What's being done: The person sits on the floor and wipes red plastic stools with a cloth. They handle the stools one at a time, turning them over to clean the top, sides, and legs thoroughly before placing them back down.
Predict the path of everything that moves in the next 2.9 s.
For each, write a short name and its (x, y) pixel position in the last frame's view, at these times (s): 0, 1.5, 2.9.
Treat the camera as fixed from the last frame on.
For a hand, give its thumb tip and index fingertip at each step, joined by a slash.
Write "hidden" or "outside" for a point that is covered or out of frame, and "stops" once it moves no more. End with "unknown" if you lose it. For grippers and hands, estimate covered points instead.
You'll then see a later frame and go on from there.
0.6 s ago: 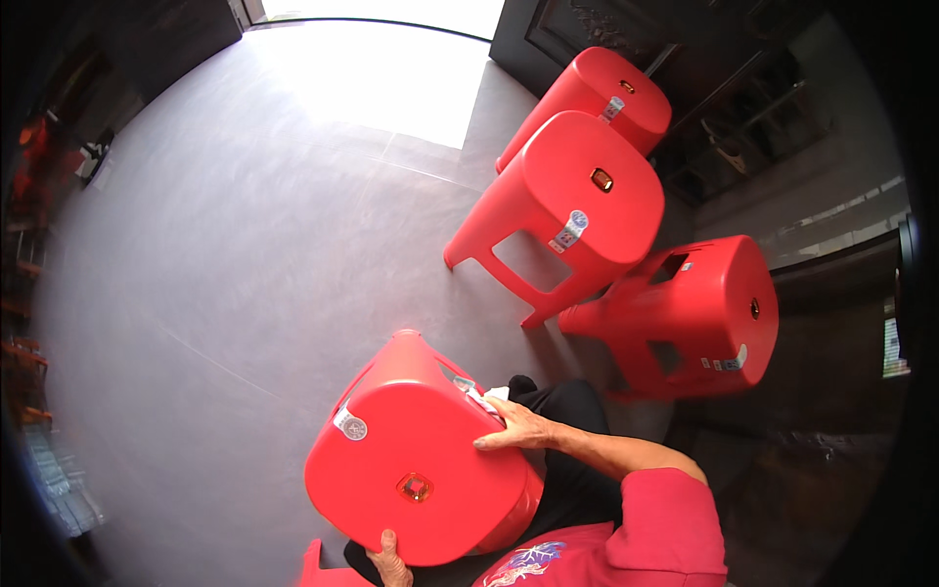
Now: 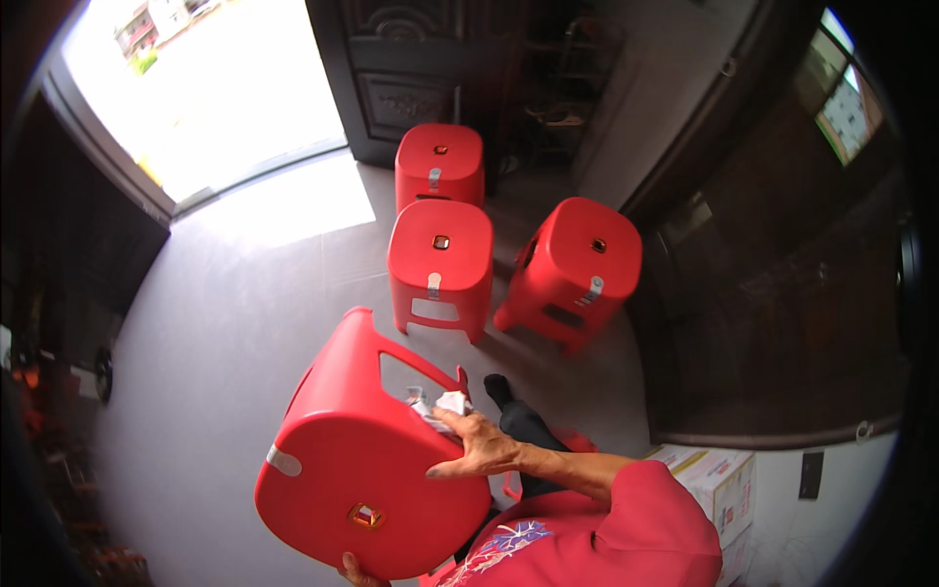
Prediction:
red plastic stool: (373, 467) (623, 257) (608, 269)
left hand: (346, 554)/(339, 532) (603, 245)/(558, 243) (576, 254)/(559, 257)
right hand: (430, 477)/(431, 412) (699, 294)/(692, 296) (654, 292)/(655, 311)

